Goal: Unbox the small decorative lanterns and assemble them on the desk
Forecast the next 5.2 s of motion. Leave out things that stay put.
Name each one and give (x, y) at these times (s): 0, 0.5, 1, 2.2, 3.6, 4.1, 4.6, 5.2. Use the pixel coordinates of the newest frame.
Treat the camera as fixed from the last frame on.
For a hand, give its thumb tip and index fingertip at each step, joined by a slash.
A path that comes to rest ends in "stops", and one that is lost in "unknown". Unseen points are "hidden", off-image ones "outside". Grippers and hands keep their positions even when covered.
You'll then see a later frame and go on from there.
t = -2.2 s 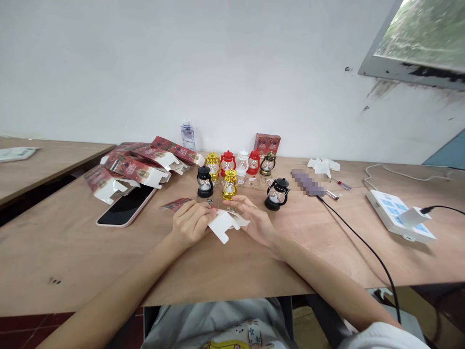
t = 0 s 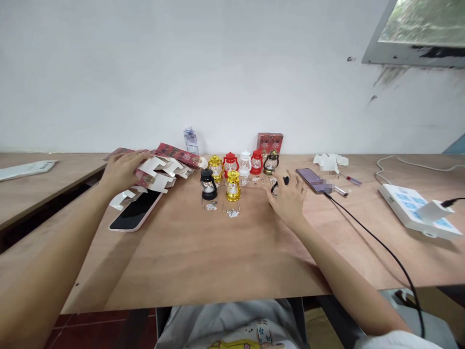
small black lantern: (279, 187) (259, 198) (241, 221) (238, 233) (237, 232) (233, 219) (226, 211) (227, 209)
thin wire lantern handle: hidden hidden (241, 219) (247, 232) (248, 236) hidden hidden hidden
left hand: (153, 174)/(151, 156) (168, 184)/(171, 176) (242, 238)/(243, 215) (223, 235)/(232, 227) (226, 232)/(233, 225) (228, 222)/(229, 214) (225, 215)/(223, 208) (225, 217)/(218, 205)
right hand: (268, 187)/(273, 174) (255, 195)/(259, 179) (236, 237)/(235, 212) (241, 213)/(258, 223) (248, 224)/(261, 234) unknown

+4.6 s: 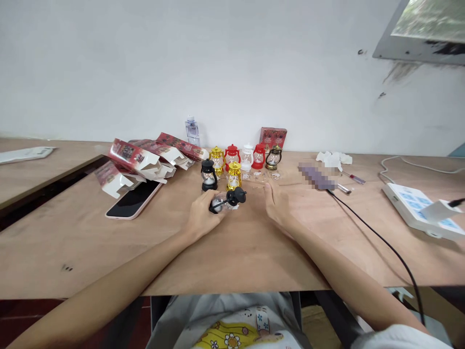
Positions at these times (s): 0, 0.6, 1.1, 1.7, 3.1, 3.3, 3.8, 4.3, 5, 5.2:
small black lantern: (226, 202) (227, 200) (232, 200) (237, 201) (241, 198) (240, 198) (242, 197) (271, 183) (274, 182) (268, 186)
left hand: (225, 206)/(224, 199) (225, 209)/(218, 196) (224, 209)/(223, 194) (228, 207)/(233, 196) (226, 206)/(225, 204) (225, 205)/(225, 202) (227, 206)/(228, 207) (254, 195)/(254, 197) (254, 205)/(251, 204) (256, 200)/(254, 199)
right hand: (266, 186)/(264, 195) (248, 198)/(247, 192) (240, 203)/(242, 192) (249, 190)/(248, 192) (248, 192)/(247, 192) (248, 192)/(248, 192) (250, 191)/(250, 190) (282, 172)/(276, 177) (285, 175)/(280, 177) (278, 178)/(272, 179)

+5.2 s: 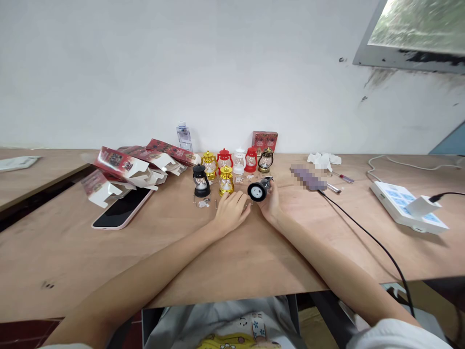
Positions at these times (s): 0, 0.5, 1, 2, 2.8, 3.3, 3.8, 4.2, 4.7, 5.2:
left hand: (249, 204)/(247, 203) (250, 200)/(246, 193) (248, 198)/(244, 190) (250, 201)/(249, 194) (251, 203)/(250, 197) (249, 197)/(247, 203) (253, 194)/(254, 206) (252, 195)/(254, 205) (254, 198)/(251, 203) (252, 201)/(248, 204)

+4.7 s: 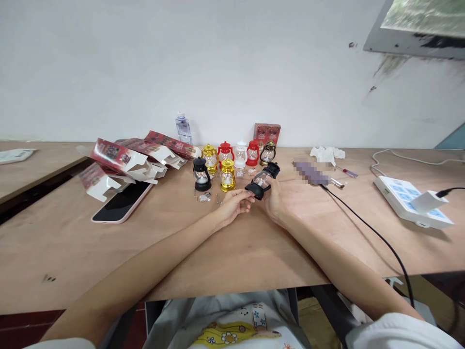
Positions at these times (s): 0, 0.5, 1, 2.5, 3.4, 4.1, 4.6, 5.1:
left hand: (256, 192)/(253, 197) (254, 195)/(250, 199) (255, 193)/(253, 195) (256, 194)/(250, 198) (251, 190)/(249, 194) (255, 192)/(251, 191) (252, 209)/(253, 212) (247, 197)/(252, 198)

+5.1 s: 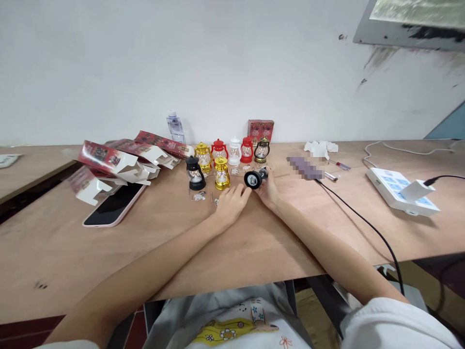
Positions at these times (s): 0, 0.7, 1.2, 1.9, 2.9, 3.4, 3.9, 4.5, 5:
left hand: (242, 194)/(247, 195) (250, 190)/(247, 187) (248, 189)/(245, 189) (246, 187)/(244, 188) (246, 186)/(244, 186) (246, 187)/(245, 186) (241, 184)/(241, 185) (244, 191)/(241, 193) (243, 189)/(241, 190)
right hand: (266, 166)/(260, 172) (259, 167)/(254, 174) (256, 168)/(252, 176) (256, 168)/(252, 176) (256, 169)/(252, 175) (257, 168)/(253, 174) (262, 166)/(258, 173) (260, 168)/(261, 172) (257, 170)/(263, 164)

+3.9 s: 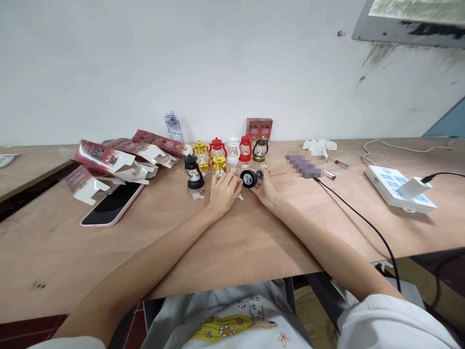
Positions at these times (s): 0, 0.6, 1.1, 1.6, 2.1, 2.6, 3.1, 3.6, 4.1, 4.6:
small black lantern: (251, 177) (256, 176) (257, 173) (252, 170) (242, 168) stops
red printed lantern box: (252, 130) (252, 130) (252, 130) (252, 130) (252, 130) (252, 130) (250, 129) (240, 143) (216, 180) (213, 194)
left hand: (240, 182)/(239, 184) (243, 189)/(240, 192) (242, 188)/(239, 189) (245, 196)/(245, 192) (247, 195)/(245, 194) (248, 196)/(246, 195) (247, 197)/(247, 194) (249, 199)/(250, 194) (199, 200)/(195, 179) (195, 185)/(200, 185)
right hand: (260, 165)/(256, 171) (258, 166)/(259, 170) (256, 168)/(261, 163) (247, 172)/(255, 157) (257, 166)/(259, 158) (264, 124)/(262, 117) (246, 131)/(249, 118) unknown

